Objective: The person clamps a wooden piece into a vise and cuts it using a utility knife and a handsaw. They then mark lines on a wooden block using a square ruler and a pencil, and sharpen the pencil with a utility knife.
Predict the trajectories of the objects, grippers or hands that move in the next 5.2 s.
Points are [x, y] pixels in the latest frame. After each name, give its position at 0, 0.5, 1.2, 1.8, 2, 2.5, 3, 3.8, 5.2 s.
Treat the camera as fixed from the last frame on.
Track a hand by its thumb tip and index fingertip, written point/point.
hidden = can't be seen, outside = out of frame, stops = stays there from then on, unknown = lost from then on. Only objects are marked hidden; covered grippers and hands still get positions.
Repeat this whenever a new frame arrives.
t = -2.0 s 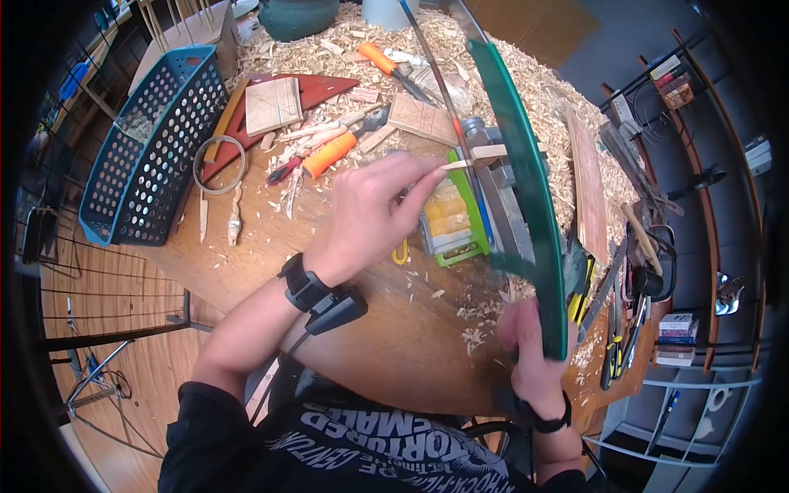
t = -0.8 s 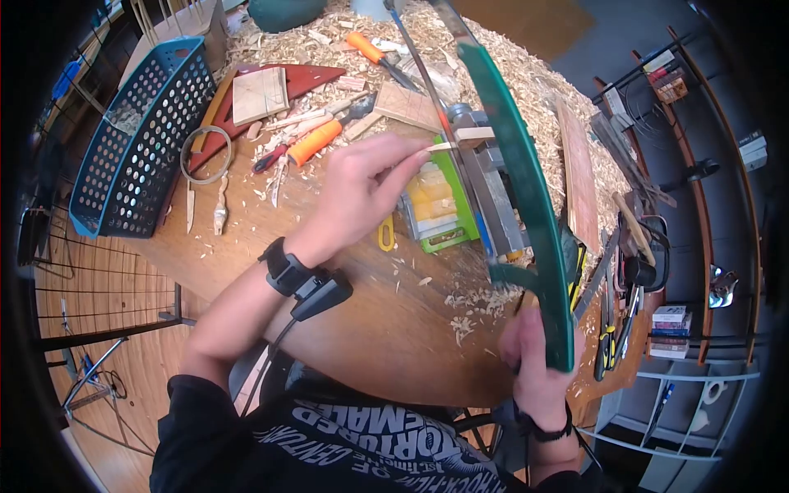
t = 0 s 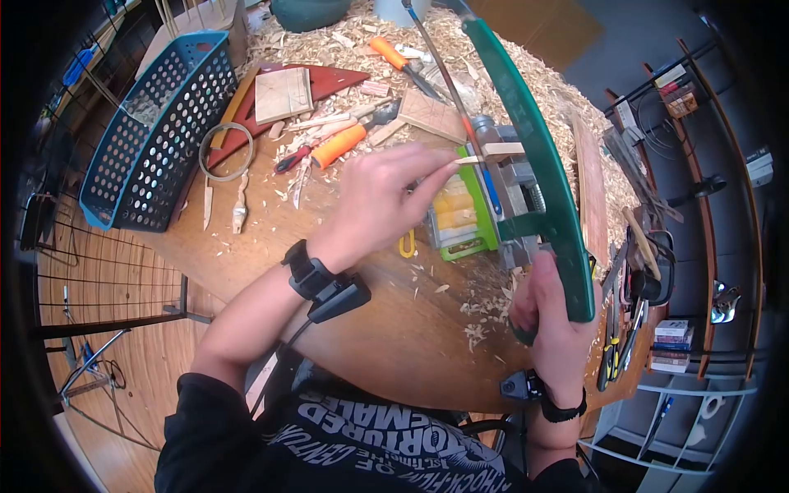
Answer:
green hacksaw: [533, 136] [594, 254] [614, 205] [574, 160] [578, 163] [552, 176] [554, 170] [548, 181] [562, 268]
right hand: [537, 258]/[526, 274] [609, 425]/[595, 409] [681, 389]/[677, 370] [650, 285]/[640, 282] [644, 284]/[638, 286] [578, 338]/[592, 306] [578, 338]/[593, 322] [525, 344]/[516, 365] [547, 412]/[543, 422]

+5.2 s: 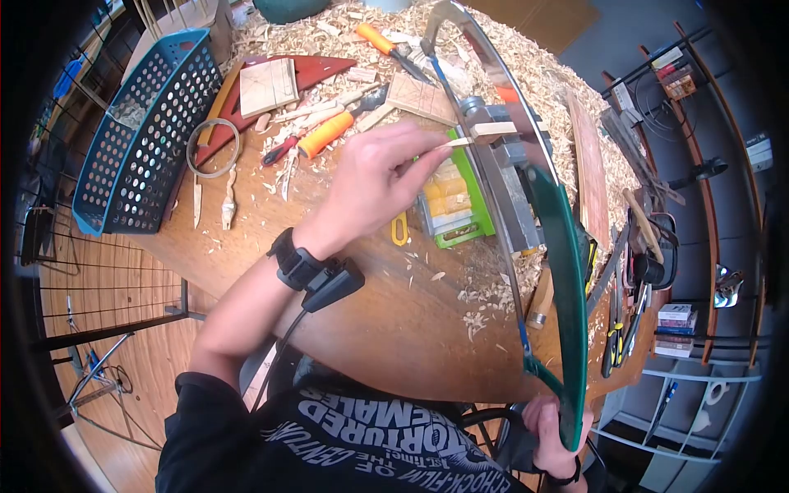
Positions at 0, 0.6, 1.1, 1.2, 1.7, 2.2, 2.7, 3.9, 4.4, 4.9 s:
green hacksaw: [562, 253] [525, 117] [525, 117] [524, 117] [525, 118] [524, 116] [519, 115] [524, 115] [515, 112] [595, 169]
left hand: [443, 154]/[441, 145] [440, 154]/[440, 142] [442, 153]/[437, 140] [440, 145]/[436, 136] [455, 139]/[445, 144] [423, 121]/[418, 122] [461, 137]/[450, 147] [460, 132]/[444, 140] [449, 150]/[439, 147] [450, 150]/[441, 147]
right hand: [549, 403]/[545, 413] [529, 248]/[517, 280] [541, 246]/[527, 292] [539, 243]/[526, 297] [539, 245]/[524, 300] [540, 246]/[524, 296] [537, 247]/[521, 299] [541, 247]/[524, 295] [561, 265]/[555, 267] [674, 345]/[685, 302]

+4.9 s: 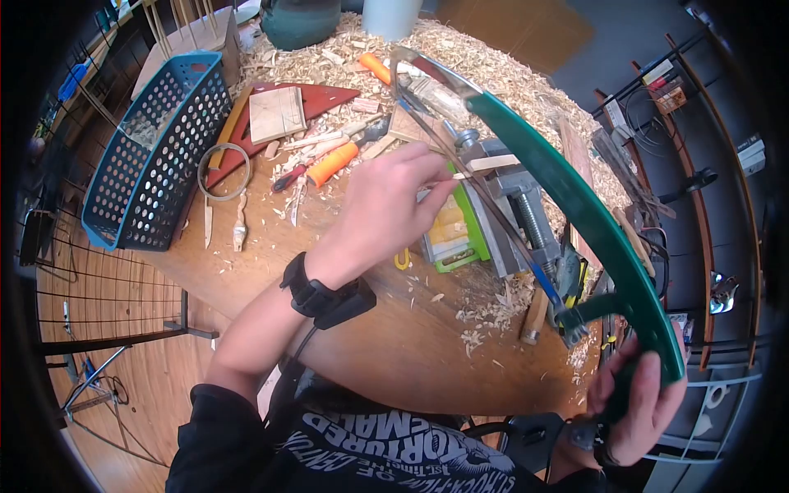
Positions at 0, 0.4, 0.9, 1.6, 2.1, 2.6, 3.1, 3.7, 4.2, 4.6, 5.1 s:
green hacksaw: [579, 197] [617, 212] [587, 174] [548, 153] [612, 230] [559, 183] [523, 155] [512, 154] [526, 206] [543, 248] [541, 248]
right hand: [655, 350]/[666, 311] [712, 375]/[694, 359] [664, 281]/[645, 256] [620, 244]/[595, 256] [690, 401]/[703, 358] [618, 306]/[604, 313] [552, 264]/[536, 271] [539, 286]/[531, 289] [544, 367]/[542, 370] [560, 419]/[549, 401] [553, 413]/[552, 415]

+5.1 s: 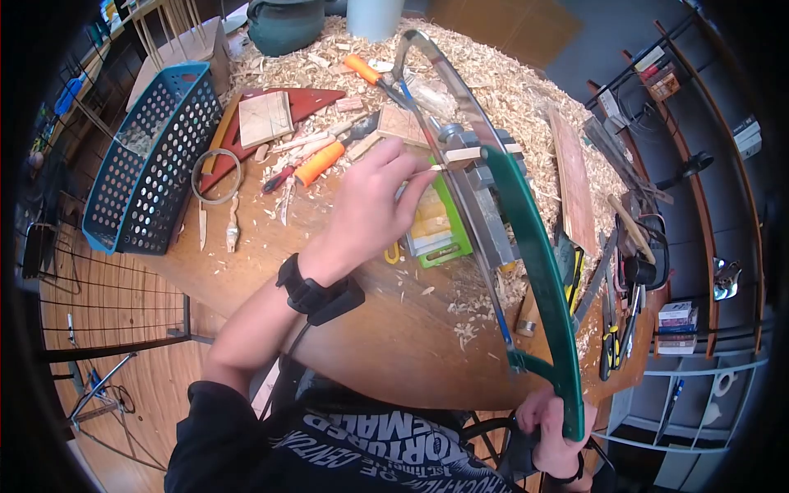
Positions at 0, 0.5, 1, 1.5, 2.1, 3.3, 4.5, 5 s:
green hacksaw: [528, 234] [482, 140] [474, 138] [475, 139] [494, 216] [470, 131] [521, 259] [490, 159]
right hand: [548, 404]/[547, 407] [486, 245]/[480, 281] [481, 253]/[468, 273] [473, 261]/[463, 273] [495, 347]/[492, 375] [464, 238]/[462, 274] [504, 416]/[512, 433] [475, 290]/[483, 327]

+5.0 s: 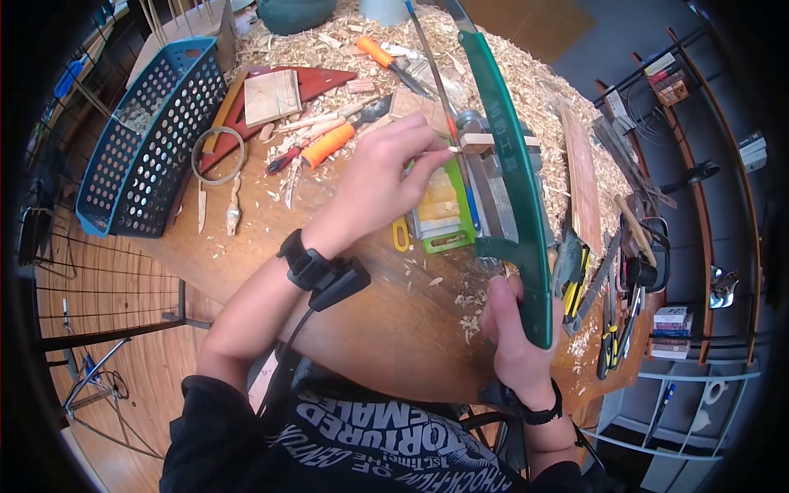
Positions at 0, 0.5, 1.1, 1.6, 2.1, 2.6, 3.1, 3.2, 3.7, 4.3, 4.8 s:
green hacksaw: [513, 150] [529, 228] [510, 141] [523, 195] [509, 149] [503, 136] [500, 138] [497, 134] [511, 164] [516, 169] [559, 248]
right hand: [491, 284]/[497, 322] [510, 393]/[524, 412] [489, 263]/[503, 305] [502, 361]/[516, 389] [495, 276]/[508, 319] [509, 273]/[498, 269] [518, 289]/[518, 292] [517, 285]/[516, 283] [515, 331]/[514, 335] [514, 341]/[511, 348] [580, 457]/[565, 440]

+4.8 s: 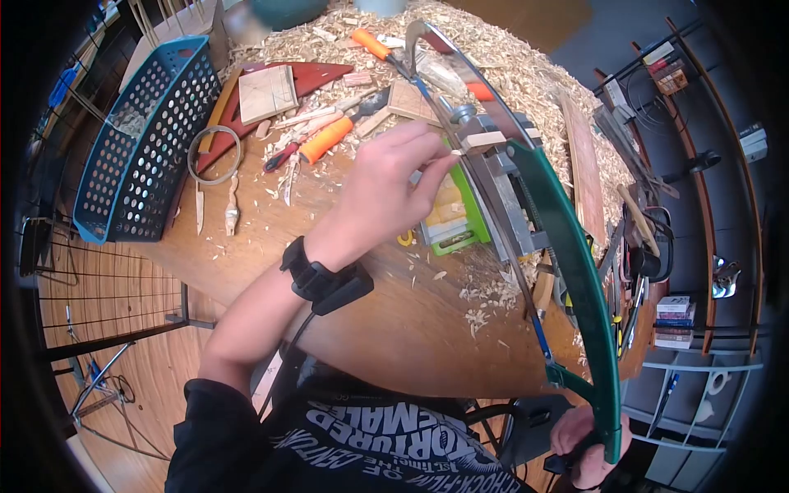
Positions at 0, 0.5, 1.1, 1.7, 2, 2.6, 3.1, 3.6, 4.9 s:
green hacksaw: [565, 240] [552, 164] [511, 124] [508, 116] [514, 145] [567, 208] [517, 117] [510, 126] [498, 130]
right hand: [588, 453]/[573, 435] [593, 319]/[577, 364] [533, 257]/[520, 282] [539, 261]/[527, 278] [535, 310]/[527, 309] [602, 398]/[593, 399] [541, 245]/[535, 284] [528, 260]/[517, 292] [500, 263]/[491, 287]

